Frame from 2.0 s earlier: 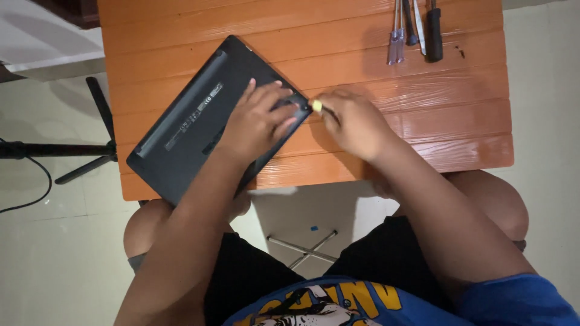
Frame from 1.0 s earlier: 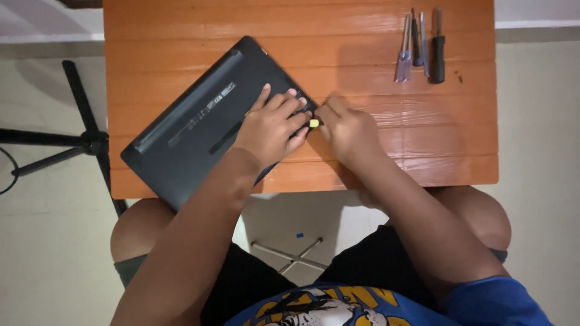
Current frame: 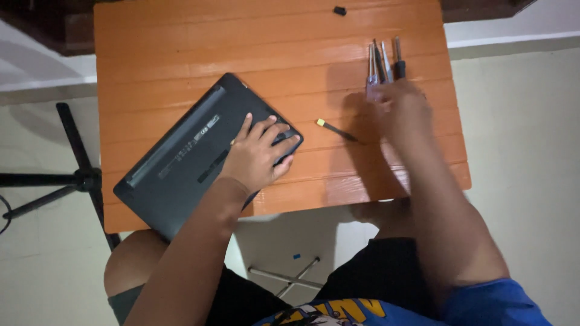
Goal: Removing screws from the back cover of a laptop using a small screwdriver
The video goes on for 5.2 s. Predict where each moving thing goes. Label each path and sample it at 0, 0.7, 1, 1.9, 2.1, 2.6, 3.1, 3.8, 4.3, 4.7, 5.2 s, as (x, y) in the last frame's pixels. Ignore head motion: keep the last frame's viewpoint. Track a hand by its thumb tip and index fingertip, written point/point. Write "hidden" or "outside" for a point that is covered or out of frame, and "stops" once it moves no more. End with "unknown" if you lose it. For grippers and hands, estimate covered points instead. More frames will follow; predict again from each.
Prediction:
clear purple-handled screwdriver: (370, 74) (370, 74) (370, 74) (370, 77) (365, 85) (354, 90) (349, 91) (330, 126) (329, 136) (327, 139) (327, 141)
left hand: (292, 157)/(296, 140) (294, 161)/(296, 144) (294, 162)/(296, 142) (295, 161)/(295, 140) (294, 161)/(295, 140) (292, 161)/(290, 131) stops
right hand: (376, 98)/(372, 89) (393, 99)/(395, 95) (382, 101)/(383, 94) (381, 105)/(374, 92) (378, 104)/(374, 96) (339, 112)/(343, 106) (356, 98)/(357, 85) (340, 126)/(337, 122) (337, 142)/(340, 143) (334, 145)/(338, 143) (336, 149)/(339, 145)

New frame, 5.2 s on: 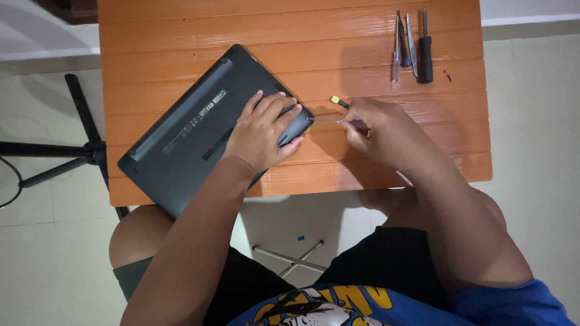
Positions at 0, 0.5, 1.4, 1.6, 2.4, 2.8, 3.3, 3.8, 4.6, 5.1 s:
black screwdriver with yellow cap: (345, 105) (345, 105) (345, 105) (345, 105) (345, 105) (348, 101) (347, 105) (355, 96) (334, 105) (327, 116)
clear purple-handled screwdriver: (340, 122) (327, 125) (372, 97) (391, 85) (373, 80) (378, 92) stops
left hand: (303, 139)/(300, 110) (302, 139)/(300, 111) (298, 137)/(300, 111) (298, 137)/(303, 113) (295, 123)/(317, 109) (296, 116)/(306, 122) (295, 133)/(300, 111) (300, 138)/(304, 110) stops
right hand: (349, 131)/(352, 127) (339, 131)/(346, 135) (386, 112)/(376, 115) (395, 94)/(397, 98) (358, 98)/(368, 91) (342, 116)/(345, 113) (347, 112)/(346, 102) (359, 89)/(367, 86) (337, 105)/(343, 94) (320, 119)/(321, 110)

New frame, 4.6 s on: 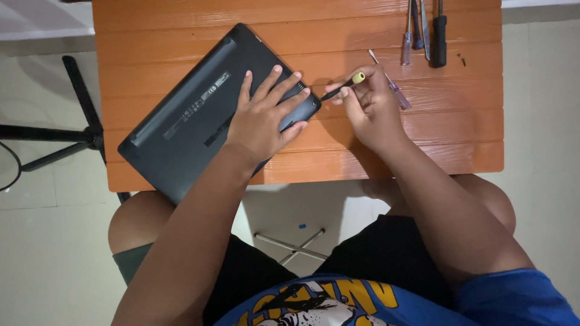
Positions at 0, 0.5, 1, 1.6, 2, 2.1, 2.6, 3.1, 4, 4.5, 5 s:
black screwdriver with yellow cap: (342, 88) (334, 99) (337, 102) (329, 99) (341, 91) (339, 90) (339, 98) (327, 97) (331, 92) (367, 70) (357, 66)
left hand: (304, 124)/(307, 94) (304, 125)/(306, 94) (327, 73)/(310, 75) (333, 43)/(327, 55) (346, 99)/(361, 88) (346, 98)/(356, 95) (345, 110)/(347, 107) (333, 109)/(340, 105) (341, 111)/(340, 101) (325, 83)/(326, 82) (319, 110)/(318, 99)
right hand: (343, 89)/(351, 77) (326, 104)/(326, 93) (328, 108)/(328, 100) (321, 109)/(321, 102) (344, 102)/(343, 104) (339, 108)/(344, 97) (337, 109)/(340, 92) (332, 101)/(330, 98) (340, 97)/(338, 92) (400, 61)/(393, 63) (379, 80)/(382, 81)

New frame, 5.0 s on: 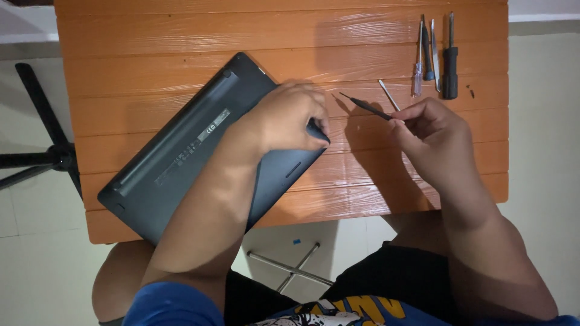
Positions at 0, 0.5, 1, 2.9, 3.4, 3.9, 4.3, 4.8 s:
black screwdriver with yellow cap: (372, 110) (367, 121) (373, 116) (344, 80) (337, 81) (343, 85) (349, 89) (353, 99)
left hand: (324, 146)/(324, 133) (323, 116)/(323, 123) (339, 101)/(346, 90) (303, 61)/(306, 55) (295, 60)/(298, 56) (301, 65)/(302, 61) (309, 74)/(311, 68) (313, 82)/(316, 75)
right hand: (392, 120)/(395, 121) (389, 132)/(394, 135) (392, 131)/(396, 123) unknown

